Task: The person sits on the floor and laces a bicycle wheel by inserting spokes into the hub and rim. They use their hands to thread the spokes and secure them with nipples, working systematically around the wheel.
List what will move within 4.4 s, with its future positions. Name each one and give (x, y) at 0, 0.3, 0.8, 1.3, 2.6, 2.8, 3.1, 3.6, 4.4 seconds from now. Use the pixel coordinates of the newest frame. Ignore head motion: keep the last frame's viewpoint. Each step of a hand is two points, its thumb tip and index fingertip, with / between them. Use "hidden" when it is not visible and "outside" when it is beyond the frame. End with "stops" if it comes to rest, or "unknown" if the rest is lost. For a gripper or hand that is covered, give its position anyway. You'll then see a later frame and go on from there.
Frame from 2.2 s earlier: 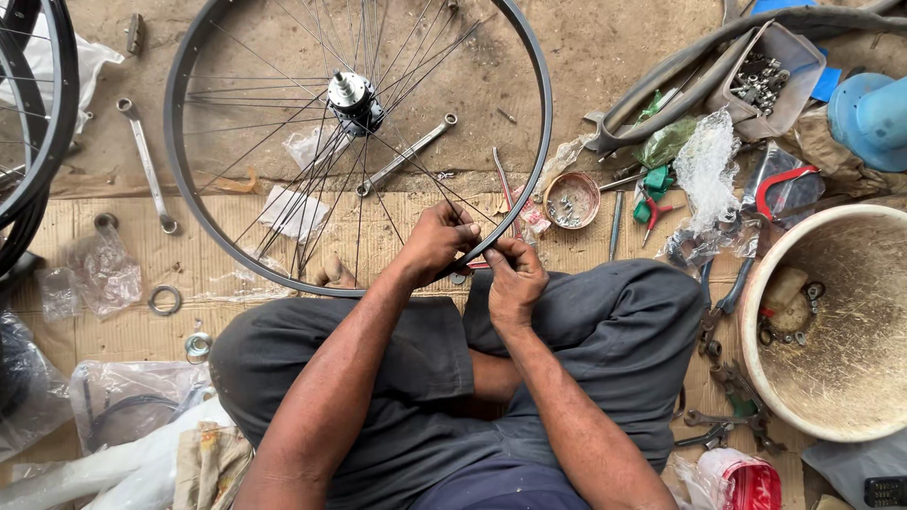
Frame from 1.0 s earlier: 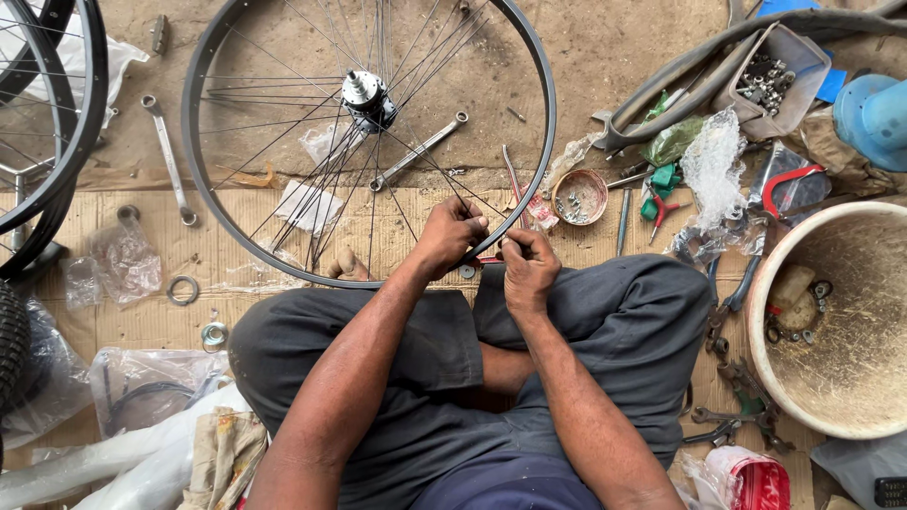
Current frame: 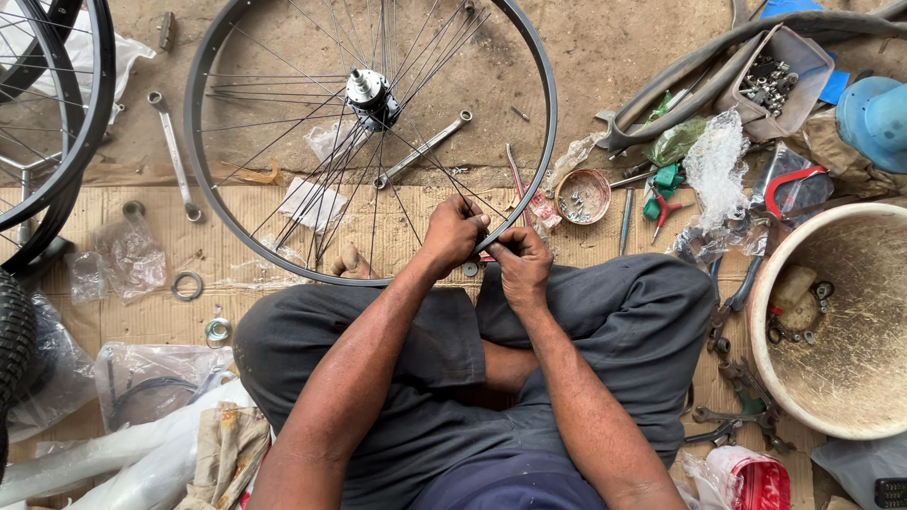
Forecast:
left hand: (487, 215)/(479, 217) (485, 214)/(478, 216) (485, 226)/(476, 224) (489, 224)/(474, 231) (482, 230)/(465, 238) (469, 236)/(460, 243) (442, 255)/(434, 260) (444, 261)/(433, 268) (444, 255)/(429, 261)
right hand: (491, 244)/(499, 240) (490, 243)/(492, 239) (488, 247)/(494, 244) (490, 245)/(492, 242) (535, 220)/(534, 210) (577, 196)/(570, 177) (577, 198)/(578, 182) (569, 209)/(554, 189) (560, 202)/(555, 192)

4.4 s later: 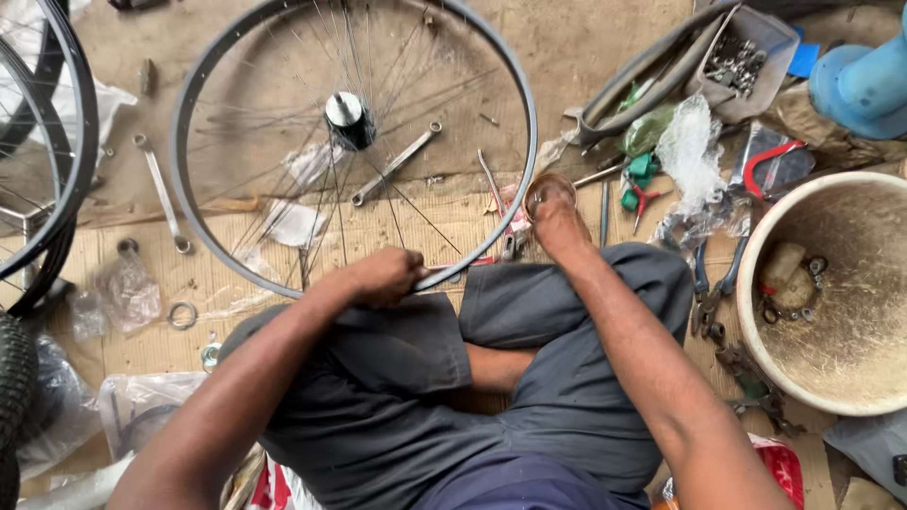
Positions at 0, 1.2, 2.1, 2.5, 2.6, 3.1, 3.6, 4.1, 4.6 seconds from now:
small round brown bowl: (550, 194) (593, 145) (549, 105) (531, 128) (531, 128) (585, 97) (605, 91) stops
bunch of small silver spoke nipples: hidden (578, 155) (542, 119) (535, 123) (534, 124) (526, 128) (526, 128) (511, 125) hidden
left hand: (427, 270)/(414, 277) (448, 246)/(436, 242) (453, 233)/(440, 234) (453, 231)/(441, 232) (453, 231)/(442, 233) (448, 227)/(441, 231) (453, 230)/(442, 231) stops
right hand: (541, 208)/(535, 199) (608, 153)/(605, 140) (563, 118)/(572, 106) (544, 146)/(551, 127) (547, 148)/(549, 129) (584, 121)/(589, 113) (549, 182)/(546, 181) (511, 140)/(528, 110) (520, 145)/(526, 124)

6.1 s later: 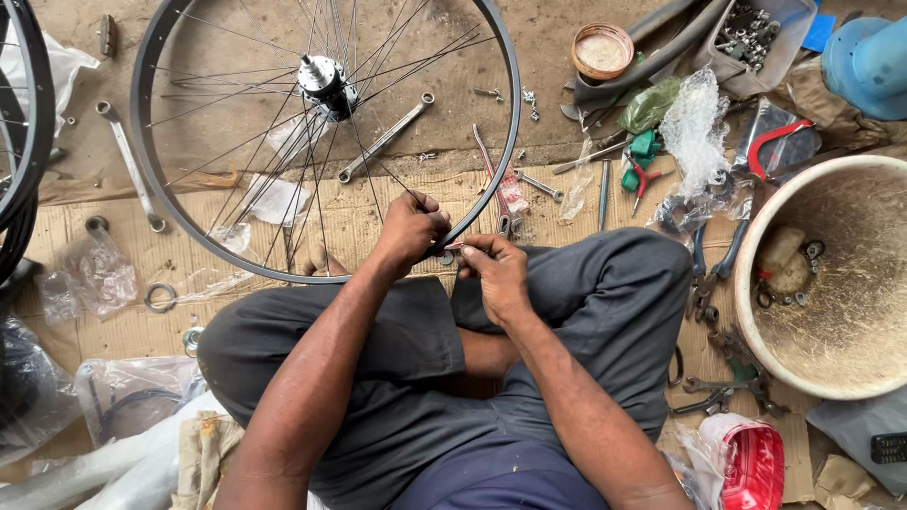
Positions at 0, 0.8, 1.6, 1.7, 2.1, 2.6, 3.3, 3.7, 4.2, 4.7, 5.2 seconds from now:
left hand: (446, 215)/(435, 209) (446, 212)/(434, 210) (455, 216)/(446, 225) (455, 213)/(443, 223) (458, 211)/(445, 222) (458, 215)/(445, 223) (456, 212)/(443, 224) (457, 210)/(444, 221) (452, 211)/(441, 225) (368, 235)/(363, 232) (354, 131)/(346, 146)
right hand: (467, 250)/(465, 242) (456, 237)/(464, 235) (458, 235)/(463, 229) (458, 234)/(462, 227) (460, 233)/(463, 225) (463, 232)/(464, 225) (461, 230)/(462, 223) (461, 230)/(463, 223) (459, 230)/(460, 224) (429, 236)/(428, 234) (424, 83)/(427, 85)

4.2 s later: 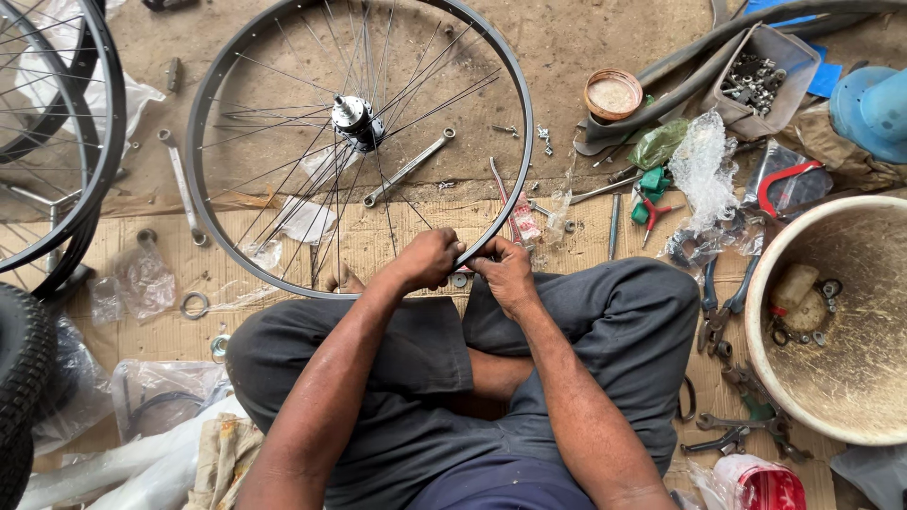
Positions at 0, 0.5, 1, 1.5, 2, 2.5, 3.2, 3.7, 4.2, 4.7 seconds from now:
left hand: (463, 242)/(453, 256) (385, 262)/(381, 259) (379, 168)/(370, 181) (383, 170)/(378, 178) (371, 162)/(374, 170) (365, 161)/(369, 167) (373, 167)/(374, 167) (372, 164)/(377, 165) (393, 210)/(392, 221) (438, 231)/(438, 244)
right hand: (470, 261)/(470, 255) (441, 264)/(440, 262) (443, 128)/(446, 130) (400, 112)/(393, 118) (408, 108)/(411, 117) (410, 93)/(406, 100) (414, 150)/(419, 151) (413, 226)/(421, 237) (434, 225)/(428, 220) (485, 242)/(474, 234)

